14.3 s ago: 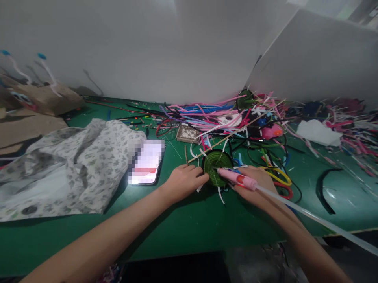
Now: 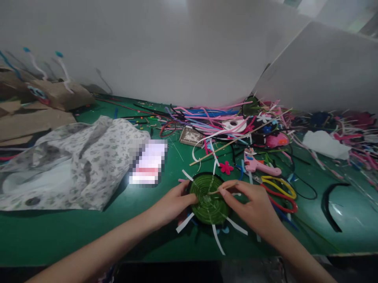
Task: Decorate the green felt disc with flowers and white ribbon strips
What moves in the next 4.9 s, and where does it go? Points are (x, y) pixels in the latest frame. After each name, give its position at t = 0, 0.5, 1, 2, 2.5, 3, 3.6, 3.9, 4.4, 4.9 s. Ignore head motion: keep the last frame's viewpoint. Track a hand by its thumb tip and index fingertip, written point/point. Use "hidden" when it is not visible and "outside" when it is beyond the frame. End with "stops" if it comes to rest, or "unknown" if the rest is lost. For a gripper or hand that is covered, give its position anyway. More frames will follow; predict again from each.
short wooden stick: (215, 192) (214, 194) (209, 197) (209, 193) (207, 192) (206, 194) (204, 195) (206, 195) (207, 196) (214, 197)
right hand: (221, 192)/(217, 194) (222, 191)/(218, 194) (216, 193)/(212, 196) (210, 192)/(212, 200) (211, 190)/(208, 191) (209, 190)/(209, 191) (208, 190)/(209, 191) (211, 193)/(210, 184) (212, 192)/(212, 192) (228, 194)/(236, 170)

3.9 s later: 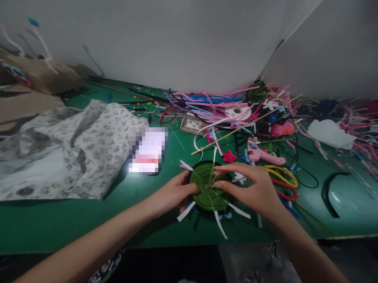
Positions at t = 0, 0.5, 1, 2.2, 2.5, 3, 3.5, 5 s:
green felt disc with flowers and white strips: (210, 186) (210, 188) (214, 181) (283, 142) (284, 144) (257, 159) (209, 185) (204, 194)
short wooden stick: (211, 185) (212, 186) (219, 186) hidden hidden hidden (210, 187) (204, 203)
left hand: (201, 188)/(202, 181) (201, 189)/(202, 182) (203, 185)/(201, 176) (184, 157)/(194, 166) (189, 161)/(195, 171) (197, 170)/(201, 173) (204, 184)/(202, 178) (194, 193)/(204, 182)
right hand: (215, 183)/(215, 173) (216, 181)/(216, 182) (233, 183)/(242, 159) (264, 158)/(265, 158) (265, 164)/(270, 162) (253, 161)/(249, 164) (221, 176)/(220, 175) (212, 194)/(210, 177)

